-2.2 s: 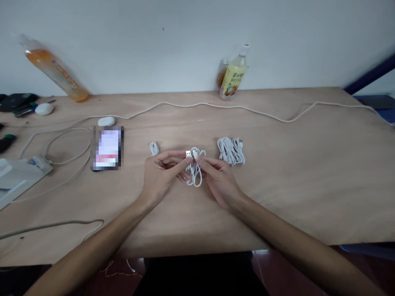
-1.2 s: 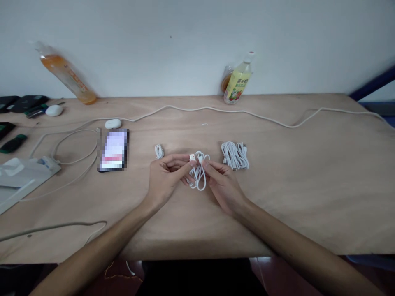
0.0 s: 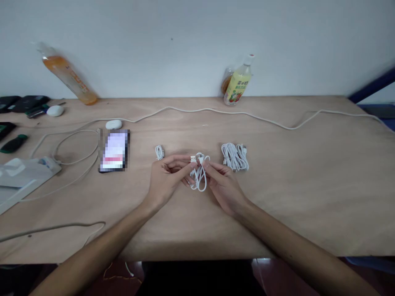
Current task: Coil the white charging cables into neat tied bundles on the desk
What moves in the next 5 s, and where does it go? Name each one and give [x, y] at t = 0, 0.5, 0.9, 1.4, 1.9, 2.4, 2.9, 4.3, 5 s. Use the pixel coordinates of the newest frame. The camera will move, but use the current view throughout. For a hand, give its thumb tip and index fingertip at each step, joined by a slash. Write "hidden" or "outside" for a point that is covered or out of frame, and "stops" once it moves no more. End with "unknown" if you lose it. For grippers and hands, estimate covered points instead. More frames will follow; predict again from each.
left hand: [199, 163]/[195, 160] [199, 163]/[193, 158] [198, 162]/[193, 159] [199, 163]/[193, 159] [200, 165]/[194, 160] [200, 166]/[200, 161] [199, 162]/[202, 159] [190, 153]/[192, 160] [206, 172]/[205, 162]
right hand: [203, 161]/[196, 167] [202, 161]/[194, 166] [201, 161]/[194, 168] [200, 161]/[193, 169] [201, 162]/[194, 167] [199, 165]/[196, 163] [200, 164]/[202, 166] [203, 159]/[206, 162] [206, 159]/[206, 161]

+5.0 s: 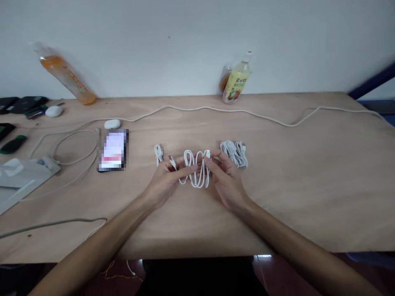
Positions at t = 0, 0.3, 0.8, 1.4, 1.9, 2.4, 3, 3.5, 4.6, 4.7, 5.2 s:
white USB charging cable: [195, 169] [195, 167] [199, 166] [201, 165] [203, 166] [203, 167] [203, 166] [198, 161] [194, 165] stops
left hand: [204, 169]/[203, 160] [202, 163]/[202, 159] [202, 168]/[201, 158] [198, 165]/[198, 162] [199, 167]/[198, 170] [204, 172]/[199, 173] [199, 164]/[198, 166] [185, 149]/[187, 155] [190, 159]/[182, 155] [192, 161]/[183, 149] [196, 169]/[186, 141]
right hand: [203, 157]/[204, 159] [203, 156]/[205, 158] [206, 153]/[208, 156] [210, 152]/[212, 155] [205, 154]/[209, 159] [201, 156]/[205, 160] [201, 157]/[204, 159] [201, 159]/[204, 159] [206, 154]/[212, 155] [206, 154]/[211, 156] [209, 152]/[211, 153]

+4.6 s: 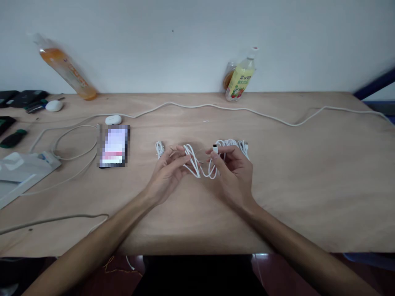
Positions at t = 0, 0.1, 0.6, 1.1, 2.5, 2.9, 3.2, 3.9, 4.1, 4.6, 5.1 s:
left hand: [193, 157]/[184, 152] [195, 159]/[186, 146] [198, 166]/[188, 138] [193, 155]/[194, 157] [197, 153]/[203, 141] [203, 167]/[207, 154] [200, 156]/[206, 150] [197, 155]/[202, 145] [194, 152]/[203, 149] [181, 145]/[183, 156] [194, 158]/[201, 148]
right hand: [209, 152]/[215, 153] [209, 152]/[214, 154] [212, 149]/[214, 151] [210, 150]/[212, 150] [205, 156]/[205, 156] [205, 157]/[204, 156] [207, 152]/[207, 152] [205, 152]/[207, 155] [209, 151]/[208, 154] [217, 146]/[218, 149] [211, 148]/[215, 153]

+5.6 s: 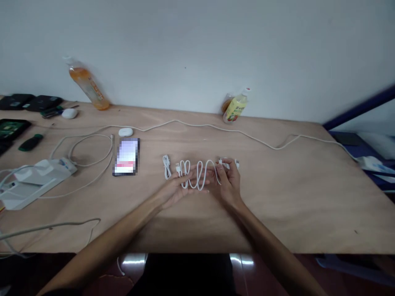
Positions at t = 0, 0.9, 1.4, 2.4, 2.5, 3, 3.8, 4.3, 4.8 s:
white USB charging cable: [198, 174] [194, 172] [191, 171] [193, 172] [193, 171] [193, 173] [194, 174] [195, 178] [198, 179]
left hand: [197, 173]/[203, 160] [200, 172]/[203, 161] [196, 171]/[196, 156] [194, 173]/[198, 161] [193, 173]/[198, 161] [194, 173]/[200, 161] [194, 177]/[202, 163] [189, 170]/[203, 165] [190, 170]/[201, 168]
right hand: [217, 164]/[218, 166] [204, 163]/[199, 168] [192, 172]/[192, 167] [199, 171]/[198, 179] [199, 171]/[197, 178] [198, 172]/[195, 175] [200, 172]/[197, 179] [201, 178]/[195, 183] [206, 177]/[200, 184]

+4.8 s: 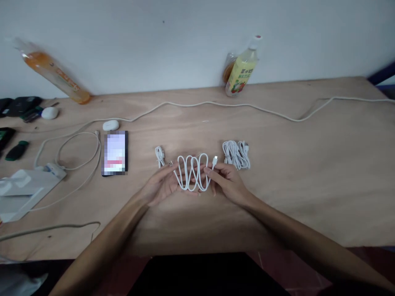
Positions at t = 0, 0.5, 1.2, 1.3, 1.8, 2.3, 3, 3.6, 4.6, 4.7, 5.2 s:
left hand: [182, 162]/[197, 157] [185, 165]/[199, 162] [185, 165]/[198, 162] [185, 165]/[198, 163] [185, 165]/[199, 161] [183, 166]/[197, 164] [185, 167]/[198, 165] [185, 168]/[198, 165] [186, 168]/[200, 165] [186, 168]/[200, 165] [187, 168]/[199, 158]

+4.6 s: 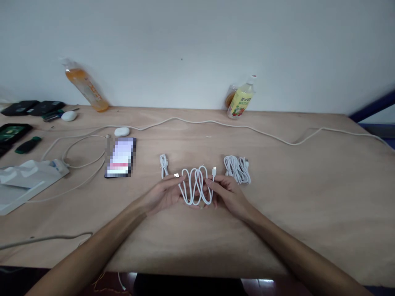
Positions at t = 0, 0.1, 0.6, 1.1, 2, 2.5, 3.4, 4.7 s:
left hand: [190, 176]/[203, 175] [189, 176]/[203, 175] [190, 177]/[202, 169] [196, 183]/[204, 184] [193, 178]/[203, 183] [192, 179]/[202, 184] [193, 180]/[204, 183] [193, 180]/[204, 182]

